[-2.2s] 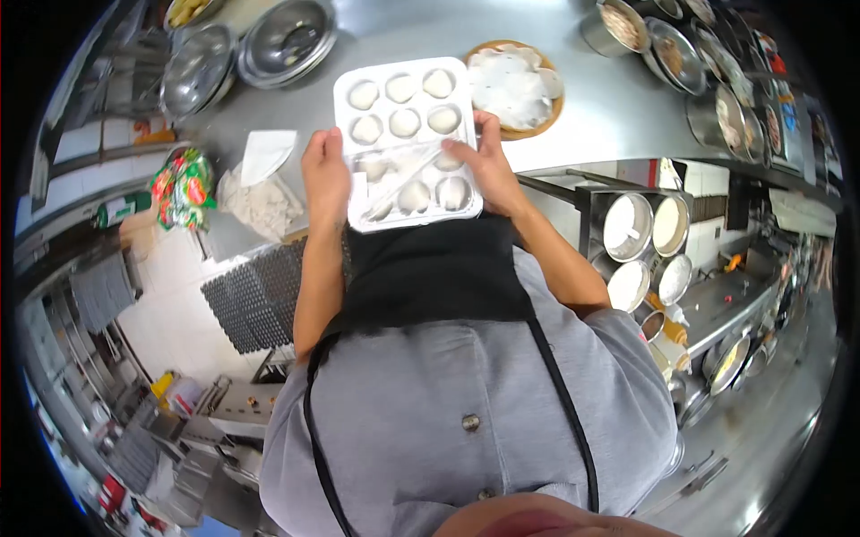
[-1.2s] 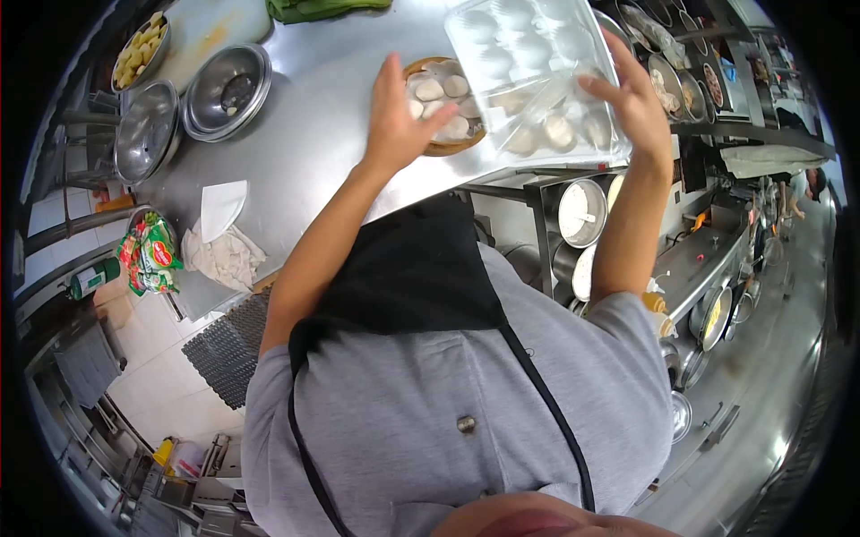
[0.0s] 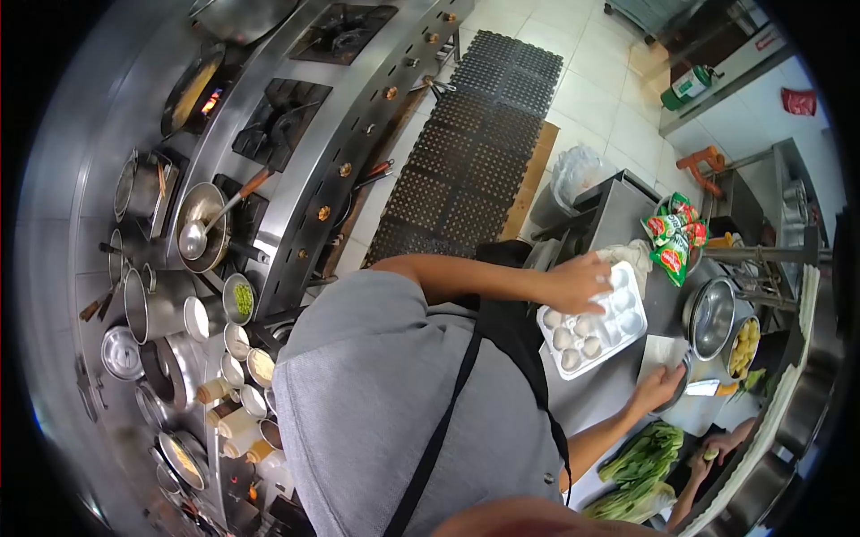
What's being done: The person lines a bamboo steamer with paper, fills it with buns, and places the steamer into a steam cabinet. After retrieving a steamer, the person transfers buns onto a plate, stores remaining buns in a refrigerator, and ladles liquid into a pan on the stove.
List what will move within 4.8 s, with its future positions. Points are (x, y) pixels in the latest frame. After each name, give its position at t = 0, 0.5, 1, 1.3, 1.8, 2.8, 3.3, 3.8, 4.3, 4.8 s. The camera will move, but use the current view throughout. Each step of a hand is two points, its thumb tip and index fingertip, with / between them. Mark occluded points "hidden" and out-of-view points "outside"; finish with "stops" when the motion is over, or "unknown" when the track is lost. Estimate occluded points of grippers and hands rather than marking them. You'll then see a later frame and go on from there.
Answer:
folded white sheet: (661, 361) (612, 316) (597, 320) stops
left hand: (600, 313)/(609, 290) (575, 336)/(582, 339) (590, 327)/(598, 331) (618, 319)/(629, 321) (549, 474)/(552, 480) (547, 462)/(555, 470) (545, 463)/(551, 472) (539, 463)/(548, 466) (532, 473)/(535, 478) (580, 453)/(583, 455)
right hand: (661, 366)/(675, 359) (621, 320)/(622, 301) (611, 322)/(607, 305) (631, 364)/(639, 353) (529, 485)/(543, 485) (536, 467)/(538, 472) (528, 471)/(537, 482) (515, 488)/(526, 491) (519, 484)/(527, 491) (511, 495)/(505, 492)

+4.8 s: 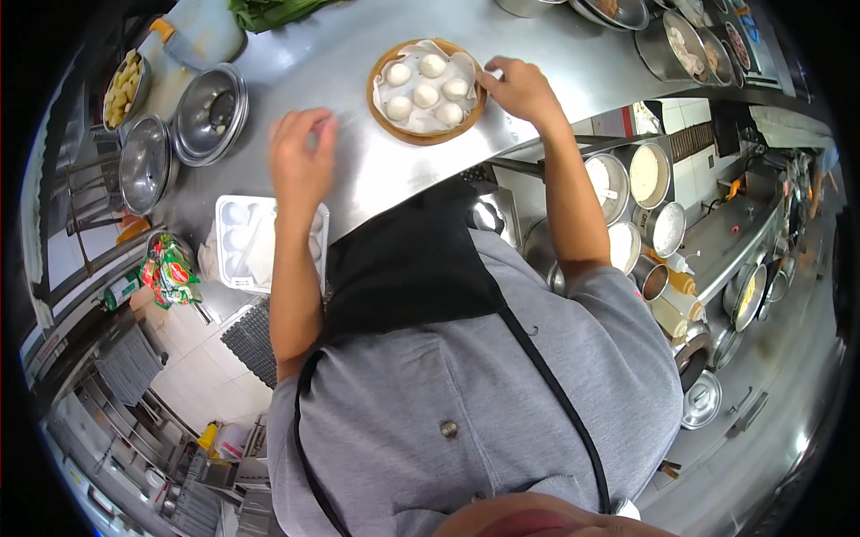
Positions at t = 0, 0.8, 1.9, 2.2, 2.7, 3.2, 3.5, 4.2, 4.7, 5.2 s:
bamboo steamer with paper liner: (426, 91) (315, 186) (174, 439) (178, 455) (187, 492) (207, 518) (211, 513) (220, 517) hidden hidden
batch of raw white buns: (426, 93) (316, 184) (173, 439) (177, 454) (185, 491) (208, 520) (212, 514) (220, 516) hidden hidden
steel steam cabinet drawer: hidden hidden (258, 509) (258, 509) (248, 516) (216, 496) (213, 495) (220, 506) (242, 523) (228, 526)
left hand: (331, 125)/(328, 117) (225, 384)/(223, 379) (214, 499)/(214, 498) (242, 519)/(241, 517) (235, 520)/(241, 521) (204, 502)/(207, 501) (203, 501)/(205, 499) (214, 508)/(215, 507) (243, 523)/(243, 521) outside
right hand: (485, 74)/(492, 76) (369, 173)/(387, 181) (159, 436)/(161, 432) (164, 451)/(165, 448) (176, 487)/(176, 484) (204, 518)/(204, 514) (210, 513)/(209, 509) (219, 519)/(219, 516) (217, 526)/(219, 526) (211, 519)/(213, 517)

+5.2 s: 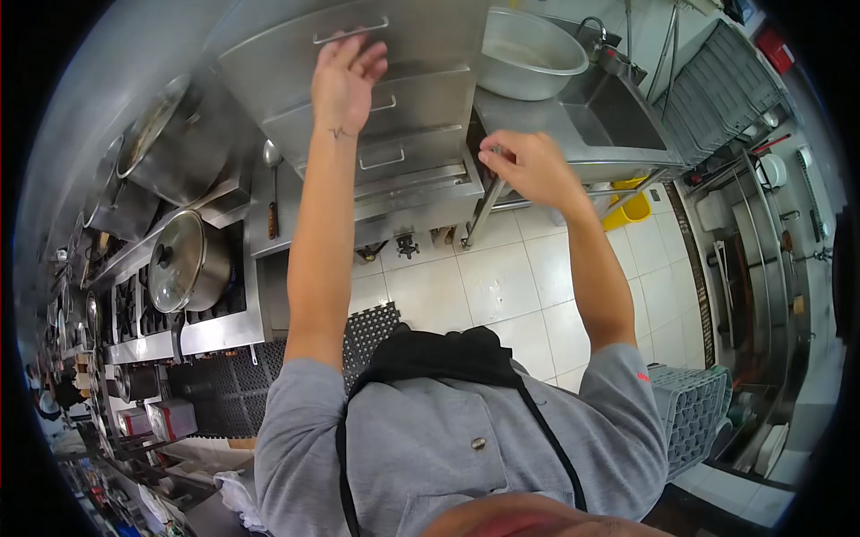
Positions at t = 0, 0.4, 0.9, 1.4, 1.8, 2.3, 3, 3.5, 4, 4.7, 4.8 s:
steel steam cabinet drawer: (352, 40) (359, 84) (396, 204) (369, 172) (351, 50) hidden hidden hidden hidden hidden hidden
bamboo steamer of cooked buns: hidden (378, 24) (383, 86) (505, 5) (677, 115) (528, 276) (271, 524) outside outside outside outside
left hand: (356, 45)/(352, 40) (351, 92)/(357, 83) (375, 263)/(391, 234) (358, 211)/(373, 192) (332, 51)/(342, 48) (463, 286)/(464, 261) (279, 535)/(282, 527) outside outside outside outside
right hand: (487, 155)/(490, 152) (590, 135)/(588, 136) (449, 39)/(467, 61) outside/(570, 12) (704, 107)/(704, 124) (584, 239)/(597, 238) (264, 501)/(266, 490) outside outside outside outside

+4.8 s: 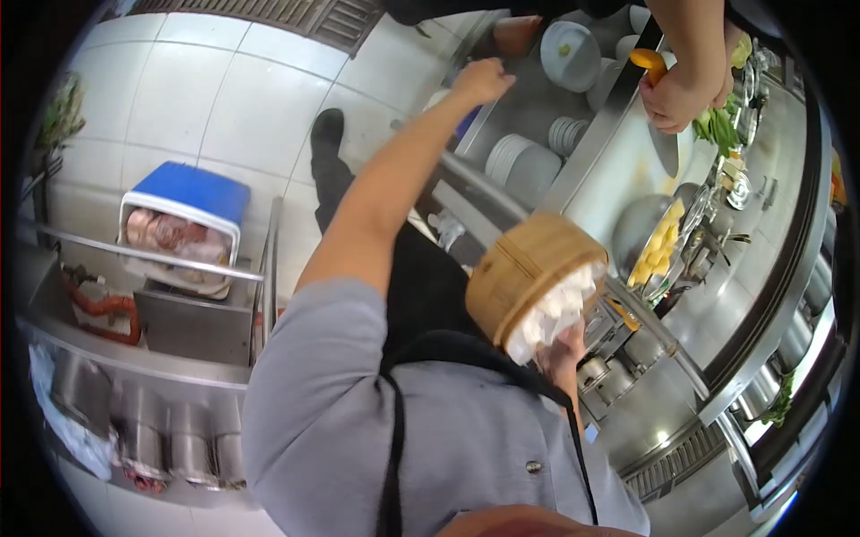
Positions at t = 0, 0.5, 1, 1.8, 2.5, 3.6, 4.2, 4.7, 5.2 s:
bamboo steamer of cooked buns: (537, 287) (574, 309) (566, 307) hidden hidden hidden hidden hidden hidden
left hand: (514, 82)/(498, 74) (562, 48)/(547, 38) (545, 53)/(536, 39) unknown
right hand: (562, 336)/(559, 293) (572, 358)/(576, 327) (583, 351)/(579, 321) unknown

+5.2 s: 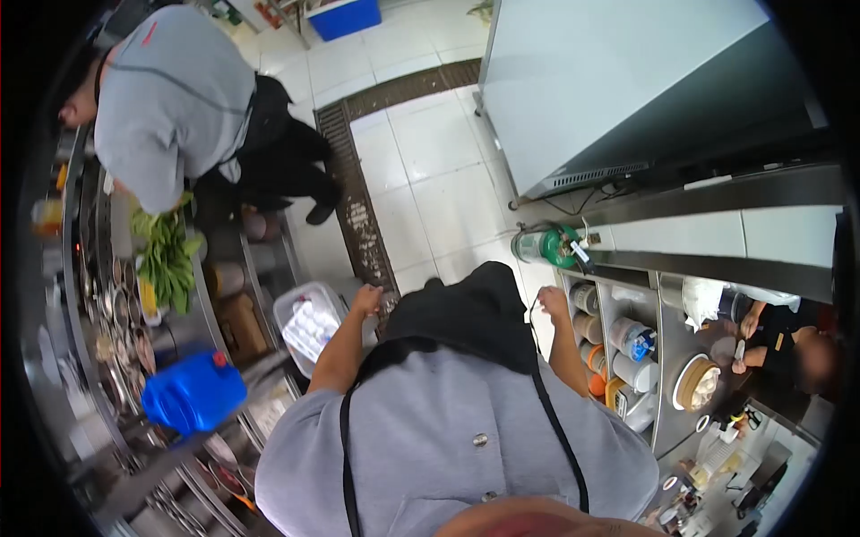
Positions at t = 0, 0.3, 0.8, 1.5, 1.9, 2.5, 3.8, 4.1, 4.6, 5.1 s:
white plate: (211, 142) (211, 142) (211, 142) (211, 142) (211, 142) (215, 140) (319, 2) (331, 5) (391, 61) (436, 154)
left hand: (384, 286)/(382, 298) (387, 233)/(387, 240) (377, 183)/(379, 190) (316, 26)/(319, 32) (266, 53)/(271, 55) (227, 130)/(226, 137) (315, 21)/(307, 29) (331, 20)/(321, 24) (396, 80)/(385, 92) (460, 169)/(459, 192)
right hand: (540, 293)/(537, 294) (523, 261)/(520, 266) (454, 65)/(456, 71) (456, 69)/(455, 75) outside outside/(371, 2) outside outside (333, 56)/(334, 62) (156, 220)/(159, 230)

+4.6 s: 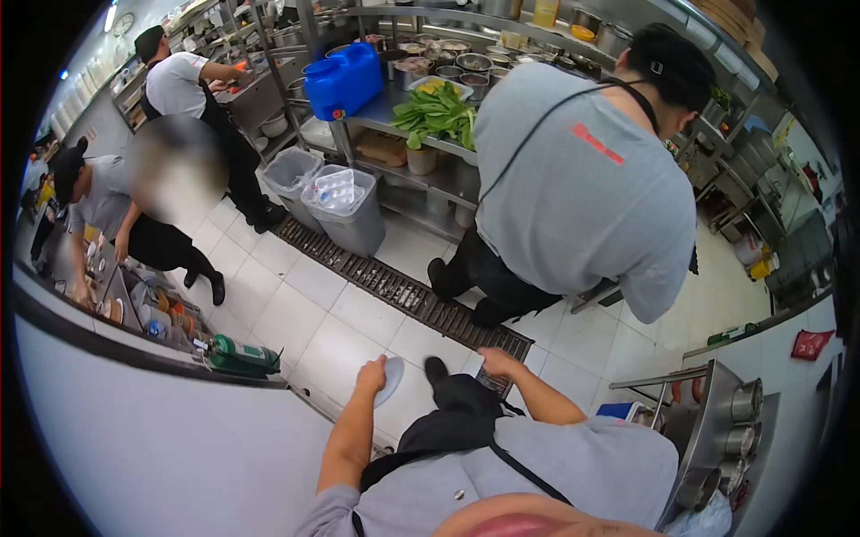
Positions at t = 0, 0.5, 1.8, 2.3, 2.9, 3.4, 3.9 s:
white plate: (386, 381) (289, 318) (293, 112) (287, 126) (302, 107) (301, 111) (281, 195)
white paper liner: hidden hidden outside outside (375, 43) (313, 132) (295, 223)
left hand: (377, 372)/(383, 359) (280, 335)/(277, 323) (278, 142)/(279, 144) (273, 158)/(273, 159) (288, 136)/(286, 140) (293, 140)/(299, 143) (280, 228)/(279, 230)
right hand: (482, 364)/(482, 362) (356, 107)/(355, 107) outside outside outside (311, 145)/(308, 142) (300, 223)/(300, 216)

